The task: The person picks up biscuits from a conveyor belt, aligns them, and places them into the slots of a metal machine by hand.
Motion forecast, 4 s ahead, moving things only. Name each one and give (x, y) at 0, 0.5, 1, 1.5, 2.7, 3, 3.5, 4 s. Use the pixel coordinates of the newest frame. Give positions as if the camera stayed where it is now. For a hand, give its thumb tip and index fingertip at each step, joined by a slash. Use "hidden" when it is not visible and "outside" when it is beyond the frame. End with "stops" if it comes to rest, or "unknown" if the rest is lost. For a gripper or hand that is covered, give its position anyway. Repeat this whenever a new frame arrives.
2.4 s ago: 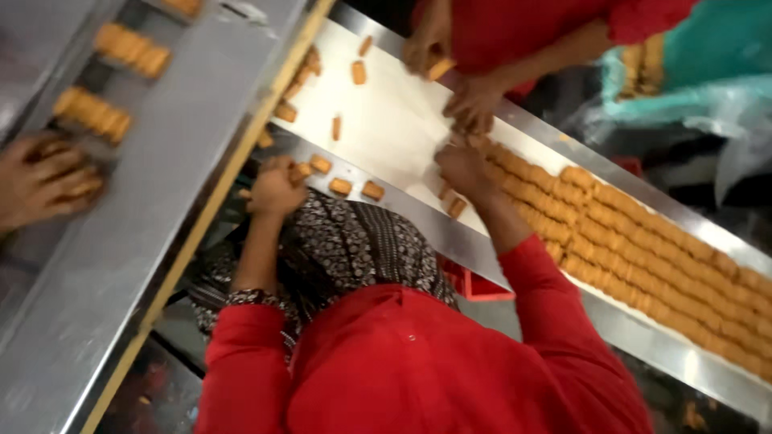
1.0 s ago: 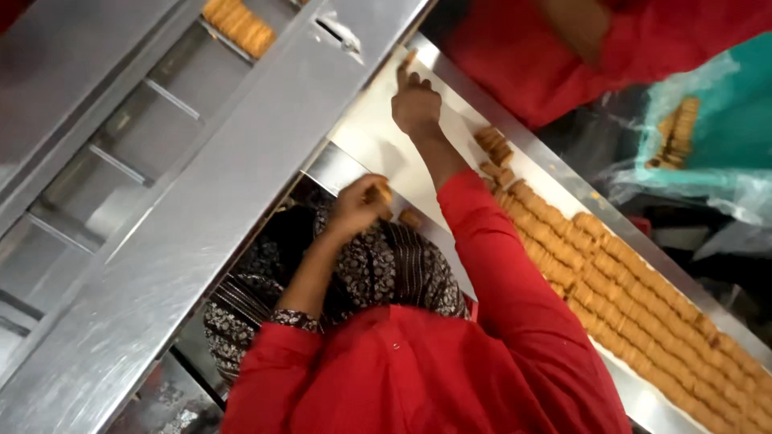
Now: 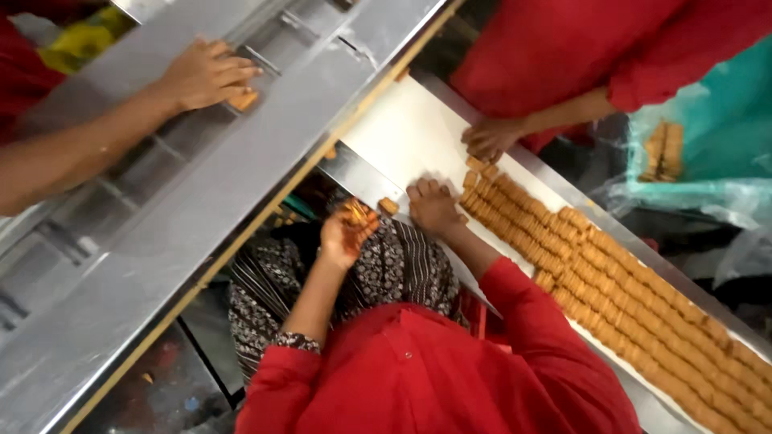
handful of biscuits: (358, 217) (376, 230) (383, 229) (371, 214) (209, 110) (209, 110) hidden hidden
left hand: (353, 216)/(356, 205) (373, 226)/(382, 215) (378, 230)/(383, 208) (368, 204)/(362, 180) (238, 251)/(223, 235) (349, 209)/(344, 200) (453, 213)/(460, 198) (410, 188)/(420, 170)
right hand: (412, 204)/(410, 190) (383, 214)/(378, 207) (381, 237)/(374, 214) (374, 243)/(367, 183) (247, 141)/(199, 73) (418, 212)/(410, 200) (507, 257)/(509, 246) (469, 244)/(467, 234)

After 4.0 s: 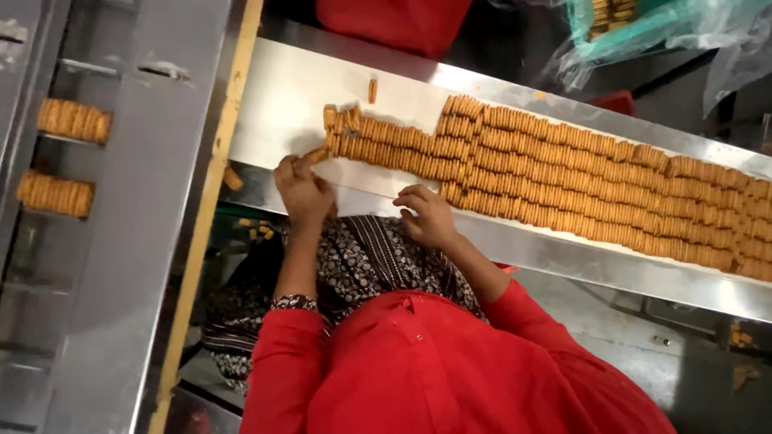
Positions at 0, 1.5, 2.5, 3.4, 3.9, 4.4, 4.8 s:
stack of biscuits: hidden (292, 243) outside hidden hidden hidden hidden
stack of biscuits: hidden (349, 165) (26, 238) hidden hidden hidden hidden
stack of biscuits: hidden hidden hidden (419, 180) (413, 182) (382, 190) (361, 194)
stack of biscuits: hidden hidden hidden (448, 184) (442, 187) (415, 192) (400, 193)
left hand: (322, 180)/(322, 158) (297, 245)/(304, 218) (111, 337)/(77, 307) (405, 208)/(402, 198) (398, 200)/(401, 175) (388, 204)/(385, 171) (374, 204)/(365, 181)
right hand: (404, 211)/(398, 204) (331, 167)/(348, 142) (273, 237)/(241, 222) (453, 207)/(450, 192) (455, 199)/(444, 179) (401, 197)/(411, 177) (390, 202)/(396, 183)

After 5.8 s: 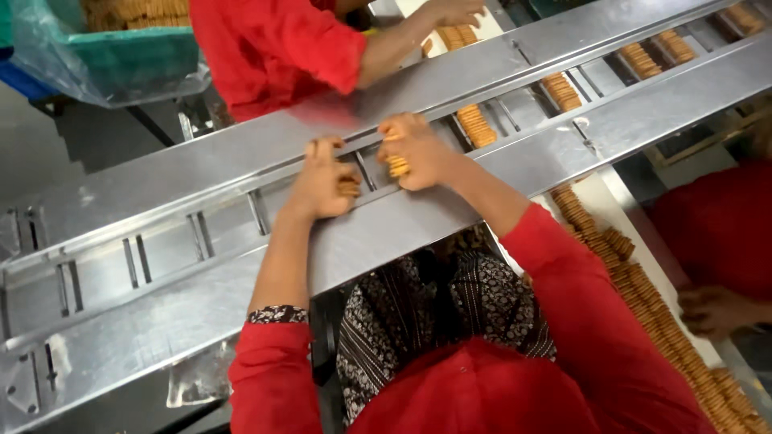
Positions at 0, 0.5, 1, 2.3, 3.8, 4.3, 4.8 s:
stack of biscuits: (346, 184) (355, 169) (355, 169) hidden hidden hidden hidden
stack of biscuits: hidden hidden (559, 245) (533, 230) (369, 192) (517, 163) (517, 163)
stack of biscuits: hidden hidden (588, 273) (553, 250) (408, 166) (553, 139) (553, 139)
stack of biscuits: hidden hidden hidden hidden hidden (588, 292) (568, 292)
stack of biscuits: hidden hidden hidden hidden hidden (616, 328) (599, 326)
left hand: (347, 198)/(351, 179) (412, 236)/(432, 214) (540, 253)/(555, 219) (523, 240)/(542, 215) (372, 205)/(385, 159) (515, 305)/(537, 289) (548, 299)/(566, 271)
right hand: (403, 181)/(381, 160) (520, 237)/(525, 218) (576, 282)/(586, 270) (548, 262)/(560, 242) (413, 186)/(393, 129) (582, 353)/(590, 342) (589, 345)/(602, 326)

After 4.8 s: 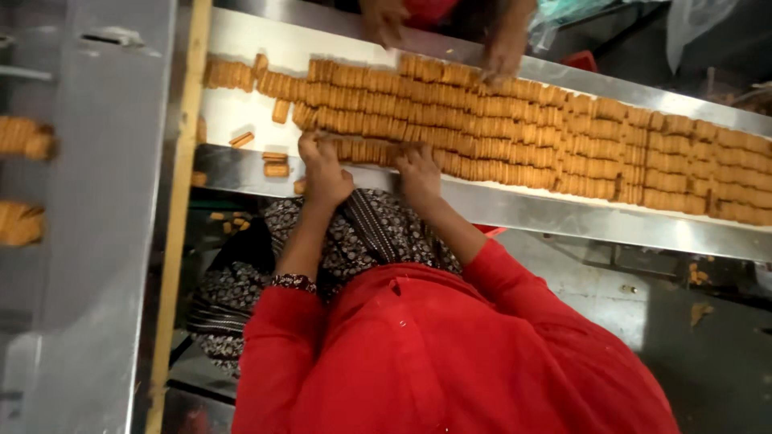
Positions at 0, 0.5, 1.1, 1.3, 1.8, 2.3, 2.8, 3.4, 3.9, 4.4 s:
stack of biscuits: (346, 149) (322, 164) outside (24, 330) (26, 267) (26, 267) (26, 267) hidden hidden hidden
stack of biscuits: (386, 154) (360, 161) (239, 136) (48, 213) (38, 179) (38, 179) (38, 179) hidden hidden hidden
stack of biscuits: hidden hidden hidden hidden hidden (305, 146) (293, 153) (286, 198) outside (27, 370)
stack of biscuits: hidden hidden hidden hidden hidden (349, 152) (330, 155) (342, 147) (6, 294) (44, 283)
left hand: (339, 171)/(326, 134) (338, 176)/(328, 149) (43, 359)/(1, 337) (39, 340)/(15, 319) (78, 316)/(6, 292) (291, 163)/(296, 130) (300, 174)/(298, 136) (283, 198)/(277, 168) (23, 377)/outside (106, 366)/(39, 354)
right hand: (398, 172)/(389, 150) (346, 172)/(353, 147) (236, 162)/(214, 123) (105, 233)/(28, 215) (242, 199)/(209, 172) (369, 172)/(354, 148) (316, 170)/(320, 136) (326, 139)/(335, 112) (58, 295)/outside (251, 255)/(217, 236)

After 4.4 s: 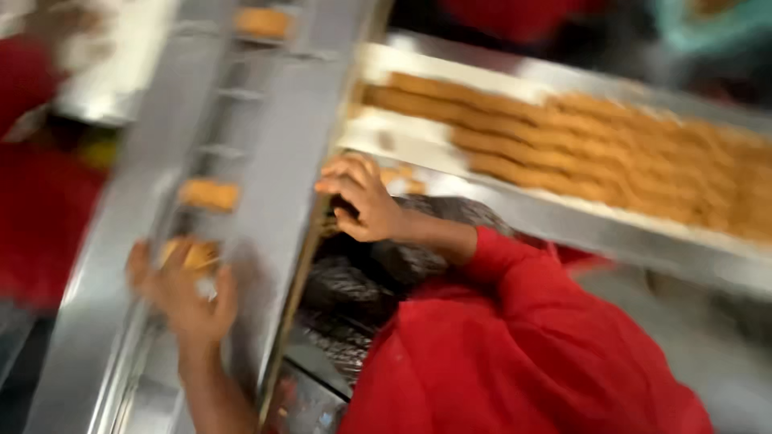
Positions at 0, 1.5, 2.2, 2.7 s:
stack of biscuits: hidden (318, 223) (173, 276) (156, 261)
stack of biscuits: hidden (430, 185) (206, 222) (176, 192)
left hand: (236, 267)/(199, 245) (319, 230)/(319, 204) (204, 282)/(179, 245) (407, 197)/(410, 172)
right hand: (345, 211)/(324, 186) (421, 197)/(427, 160) (226, 230)/(160, 197) (462, 190)/(464, 162)

